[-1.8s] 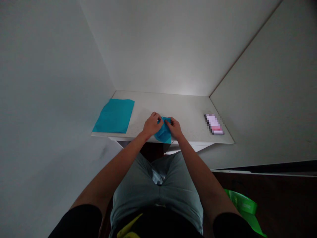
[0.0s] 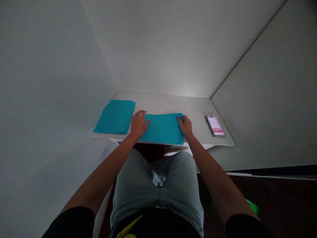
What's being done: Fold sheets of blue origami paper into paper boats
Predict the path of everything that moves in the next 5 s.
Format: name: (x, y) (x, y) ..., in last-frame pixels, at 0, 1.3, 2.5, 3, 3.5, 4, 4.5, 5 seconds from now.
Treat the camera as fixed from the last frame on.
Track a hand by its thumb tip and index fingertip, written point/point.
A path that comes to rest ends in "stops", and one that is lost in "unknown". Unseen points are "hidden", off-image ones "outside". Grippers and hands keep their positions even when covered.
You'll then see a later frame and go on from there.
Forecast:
left hand: (150, 120)/(148, 113) (166, 125)/(166, 118) (155, 129)/(151, 119) stops
right hand: (177, 116)/(178, 118) (168, 125)/(168, 117) (165, 125)/(168, 117) (164, 130)/(162, 123) (167, 130)/(165, 123) stops

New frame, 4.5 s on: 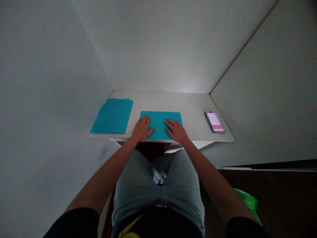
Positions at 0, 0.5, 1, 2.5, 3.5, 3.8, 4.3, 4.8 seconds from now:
blue origami paper sheet: (160, 125) (160, 125) (160, 125) (160, 121) (160, 118) (161, 120) (161, 122) (160, 124)
left hand: (153, 127)/(150, 117) (153, 127)/(150, 117) (153, 127)/(150, 117) (145, 134)/(152, 129) (142, 119)/(136, 109) (155, 130)/(151, 124) (153, 129)/(151, 129) (151, 118)/(150, 116)
right hand: (166, 129)/(164, 122) (166, 129)/(164, 121) (166, 129)/(164, 122) (177, 123)/(174, 116) (173, 124)/(171, 125) (171, 127)/(171, 124) (174, 124)/(172, 123) (185, 117)/(176, 118)

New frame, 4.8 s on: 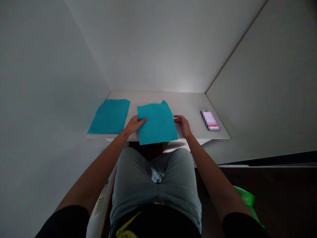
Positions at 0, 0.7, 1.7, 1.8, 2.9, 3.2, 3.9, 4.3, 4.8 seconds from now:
blue origami paper sheet: (157, 123) (156, 122) (160, 129) (160, 128) (160, 131) stops
left hand: (148, 117)/(147, 116) (149, 119)/(148, 119) (146, 118)/(150, 119) (146, 117)/(150, 117) (157, 131)/(153, 120) (152, 128)/(147, 118) stops
right hand: (181, 116)/(172, 117) (170, 122)/(171, 114) (177, 118)/(171, 121) (174, 119)/(170, 121) (169, 122)/(166, 122) (171, 121)/(168, 119) (159, 128)/(159, 119) (164, 127)/(169, 119) (164, 127)/(168, 120)

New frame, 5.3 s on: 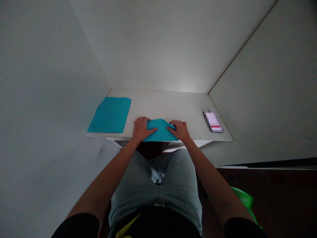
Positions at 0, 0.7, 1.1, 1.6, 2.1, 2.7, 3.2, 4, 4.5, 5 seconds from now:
left hand: (156, 128)/(150, 121) (165, 129)/(163, 125) (168, 124)/(164, 127) (161, 127)/(159, 120) (158, 129)/(156, 118) (158, 129)/(154, 117) (159, 130)/(154, 117) (153, 123)/(146, 117) (154, 125)/(150, 120) (160, 132)/(160, 124)
right hand: (167, 127)/(169, 124) (173, 123)/(172, 115) (172, 126)/(173, 115) (169, 128)/(167, 126) (167, 128)/(165, 130) (162, 125)/(158, 121) (170, 130)/(167, 129) (165, 129)/(162, 126) (165, 129)/(163, 126) (165, 129)/(163, 124)

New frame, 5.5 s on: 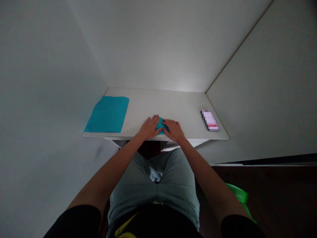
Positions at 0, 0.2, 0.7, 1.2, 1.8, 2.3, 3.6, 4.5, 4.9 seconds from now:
left hand: (161, 128)/(160, 118) (158, 137)/(158, 121) (151, 128)/(153, 126) (148, 128)/(155, 123) (152, 139)/(155, 126) (149, 120)/(146, 124) (147, 126)/(145, 122) (148, 132)/(153, 126) (150, 138)/(151, 128)
right hand: (163, 128)/(161, 123) (160, 131)/(161, 122) (162, 128)/(161, 124) (166, 126)/(161, 123) (163, 134)/(164, 121) (171, 123)/(170, 122) (167, 124)/(168, 119) (161, 134)/(155, 127) (165, 139)/(165, 126)

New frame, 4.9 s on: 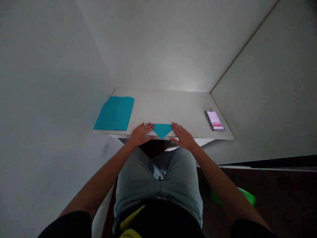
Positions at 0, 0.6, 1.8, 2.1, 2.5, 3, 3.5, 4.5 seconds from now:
blue origami paper sheet: (162, 130) (162, 121) (162, 125) (163, 124) (164, 123) (166, 121) (165, 117) (160, 123)
left hand: (154, 137)/(155, 127) (152, 123)/(150, 122) (155, 130)/(154, 129) (158, 129)/(158, 128) (155, 127)/(158, 125) (159, 124)/(160, 123) (158, 124)/(158, 115) (159, 121)/(158, 118)
right hand: (169, 138)/(169, 125) (173, 124)/(174, 124) (171, 129)/(171, 126) (171, 129)/(171, 127) (171, 128)/(172, 124) (170, 125)/(175, 118) (162, 122)/(166, 119) (166, 124)/(164, 123)

